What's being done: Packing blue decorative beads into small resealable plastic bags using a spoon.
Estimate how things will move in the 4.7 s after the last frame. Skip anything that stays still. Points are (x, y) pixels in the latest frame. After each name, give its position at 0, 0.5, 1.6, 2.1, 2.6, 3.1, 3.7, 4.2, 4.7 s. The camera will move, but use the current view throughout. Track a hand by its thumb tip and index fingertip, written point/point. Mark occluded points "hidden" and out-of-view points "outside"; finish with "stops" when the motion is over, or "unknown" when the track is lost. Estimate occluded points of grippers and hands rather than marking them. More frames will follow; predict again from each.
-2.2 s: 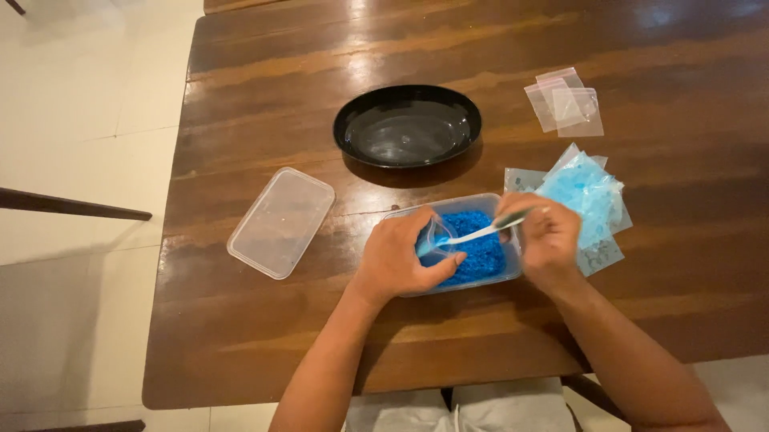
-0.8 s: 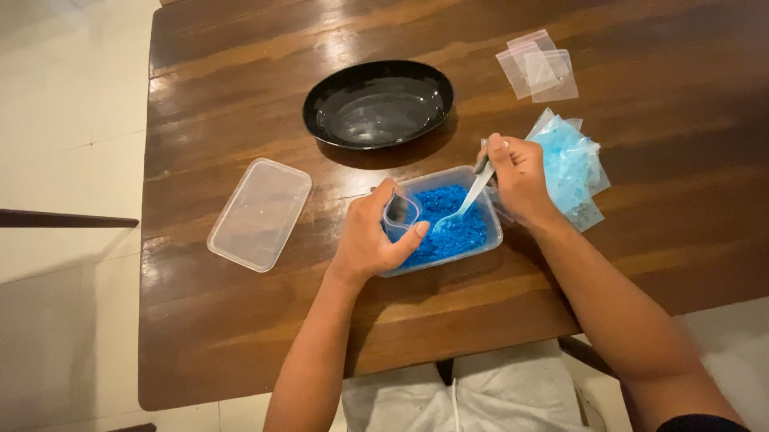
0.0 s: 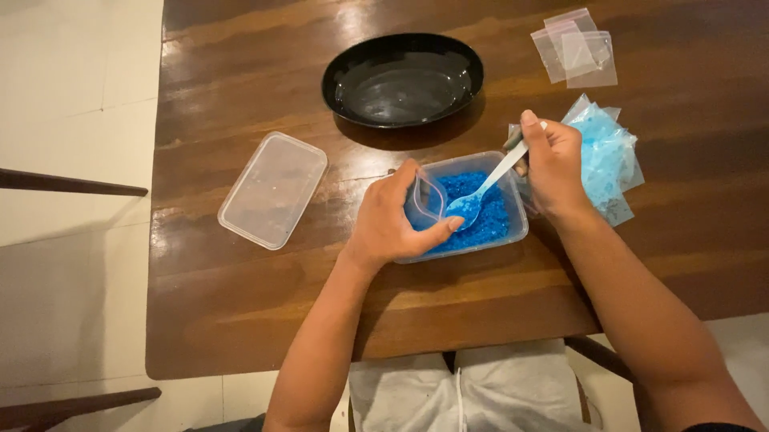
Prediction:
white plastic spoon: (493, 178) (529, 152) (476, 191) (487, 175) (510, 158) (508, 179) (508, 183) (524, 178) (509, 180)
right hand: (525, 111)/(507, 150) (605, 95)/(572, 133) (539, 161)/(498, 189) (567, 133)/(520, 157) (585, 88)/(550, 126) (552, 104)/(529, 144) (552, 109)/(520, 131) (531, 118)/(522, 109) (515, 131)/(501, 138)

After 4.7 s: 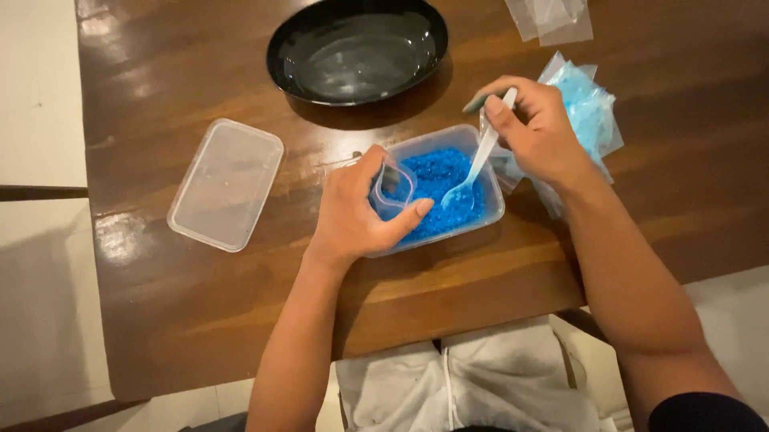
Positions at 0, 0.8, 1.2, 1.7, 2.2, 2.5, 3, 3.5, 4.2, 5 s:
white plastic spoon: (482, 154) (479, 153) (483, 152) (498, 119) (453, 173) (453, 165) (458, 155) (466, 134) (461, 137) (469, 138)
small zip bag with blue beads: (392, 188) (391, 188) (392, 189) (398, 189) (396, 190) (393, 191) (397, 192) (391, 191) (323, 169) (378, 168)
left hand: (429, 201)/(390, 186) (430, 202)/(395, 181) (433, 204)/(392, 180) (440, 209)/(395, 180) (438, 211)/(398, 173) (434, 205)/(393, 186) (436, 208)/(395, 184) (436, 212)/(394, 175) (257, 139)/(345, 127) (432, 201)/(390, 162)
right hand: (485, 98)/(471, 107) (486, 87)/(473, 104) (491, 81)/(482, 101) (545, 56)/(536, 64) (488, 145)/(478, 153) (518, 131)/(486, 150) (530, 99)/(500, 122) (554, 71)/(513, 99) (479, 90)/(488, 88) (506, 79)/(492, 101)

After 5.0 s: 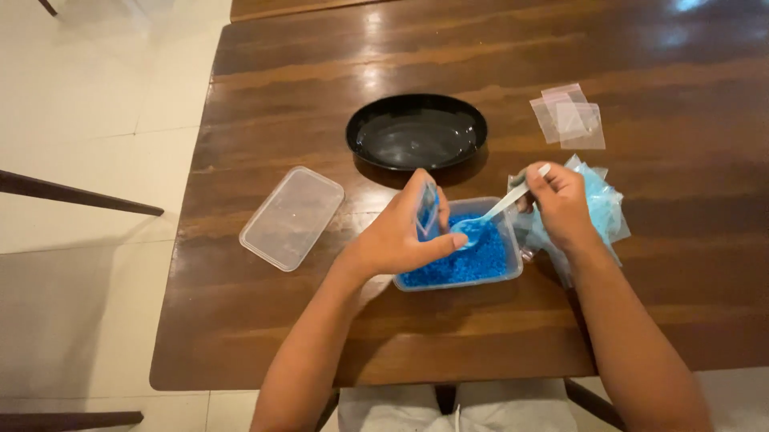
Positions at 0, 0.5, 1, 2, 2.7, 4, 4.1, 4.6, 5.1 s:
white plastic spoon: (497, 208) (513, 199) (512, 200) (471, 247) stops
small zip bag with blue beads: (428, 212) (447, 241) (438, 239) (471, 179) (484, 191) (488, 209) (474, 221) (468, 235) (434, 233)
left hand: (466, 243)/(437, 210) (472, 269)/(449, 227) (463, 264)/(437, 231) (488, 232)/(491, 159) (514, 213)/(536, 191) (492, 222)/(477, 225) (494, 248)/(458, 218) (436, 268)/(518, 192) (417, 298)/(481, 198)
right hand: (531, 167)/(519, 182) (552, 155)/(532, 174) (551, 155)/(531, 173) (492, 162)/(473, 156) (520, 173)/(513, 194) (509, 195)/(507, 188) (501, 212)/(490, 195) (511, 218)/(486, 190) (513, 200)/(517, 174)

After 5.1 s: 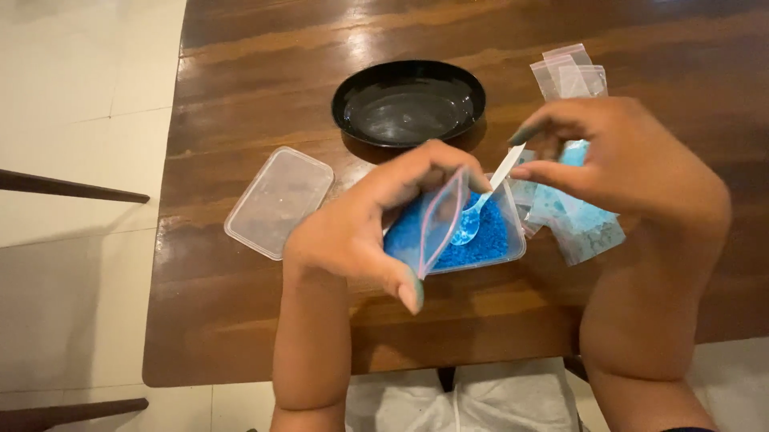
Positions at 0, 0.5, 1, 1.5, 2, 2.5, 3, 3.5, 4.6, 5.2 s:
white plastic spoon: (488, 192) (479, 205) (450, 195) (437, 218) (448, 218) (451, 214) (484, 190) (505, 174) (451, 201) (462, 190)
small zip bag with blue beads: (430, 228) (384, 181) (371, 199) (378, 203) (386, 209) (392, 211) (400, 211) (412, 214) stops
left hand: (413, 306)/(482, 184) (397, 193)/(402, 156) (388, 218)/(384, 177) (401, 218)/(385, 180) (418, 231)/(390, 181) (425, 230)/(397, 183) (433, 230)/(409, 189) (444, 238)/(422, 185) stops
right hand: (514, 180)/(518, 150) (492, 195)/(506, 162) (484, 192)/(483, 194) (471, 207)/(464, 214) (462, 224)/(458, 207) (462, 224)/(461, 201) (501, 199)/(512, 181) (534, 187)/(536, 162) (465, 202)/(473, 199) (479, 200)/(482, 179)

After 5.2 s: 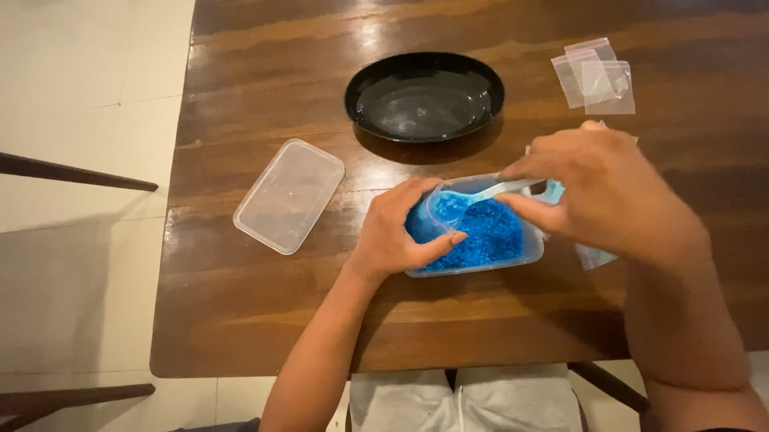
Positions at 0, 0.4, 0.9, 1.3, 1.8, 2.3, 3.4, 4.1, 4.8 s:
white plastic spoon: (487, 193) (527, 164) (509, 184) (525, 196) (491, 188) (526, 222) (501, 227) stops
small zip bag with blue beads: (434, 214) (440, 218) (442, 221) (433, 212) (385, 200) (390, 202) (424, 209) (434, 203) (439, 211)
left hand: (462, 237)/(445, 186) (468, 243)/(455, 189) (471, 243)/(458, 194) (465, 234)/(447, 184) (387, 198)/(403, 170) (399, 205)/(415, 180) (419, 207)/(418, 193) (455, 224)/(449, 207) (420, 190)/(435, 201)
right hand: (501, 203)/(504, 181) (547, 170)/(556, 151) (532, 188)/(540, 166) (551, 202)/(560, 182) (521, 188)/(524, 193) (580, 243)/(569, 236) (435, 228)/(447, 209) (455, 193)/(455, 198) (462, 194)/(468, 202)

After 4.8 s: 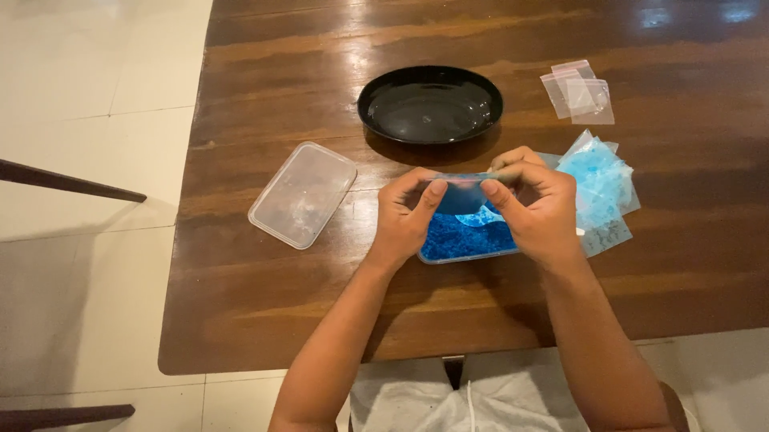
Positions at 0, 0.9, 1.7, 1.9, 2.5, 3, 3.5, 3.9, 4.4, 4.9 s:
small zip bag with blue beads: (461, 194) (441, 190) (450, 107) (457, 124) (474, 133) stops
empty blue-stained zip bag: (603, 229) (603, 229) (603, 229) (603, 229) (603, 229) (608, 230) (706, 222) (598, 322) (569, 325) (554, 301)
left hand: (447, 173)/(459, 184) (438, 175)/(440, 182) (401, 156)/(401, 146) (400, 157)/(401, 146) (405, 161)/(407, 155) (398, 158)/(408, 159) (427, 199)/(435, 179) (552, 367)/(538, 223) (574, 363)/(532, 271) (544, 309)/(511, 249)
right hand: (480, 180)/(484, 189) (454, 178)/(457, 175) (463, 100)/(463, 100) (473, 116)/(474, 118) (594, 151)/(598, 140) (602, 229)/(624, 204) (671, 193)/(682, 191) (560, 245)/(549, 245) (513, 266)/(521, 258) (582, 307)/(589, 291)

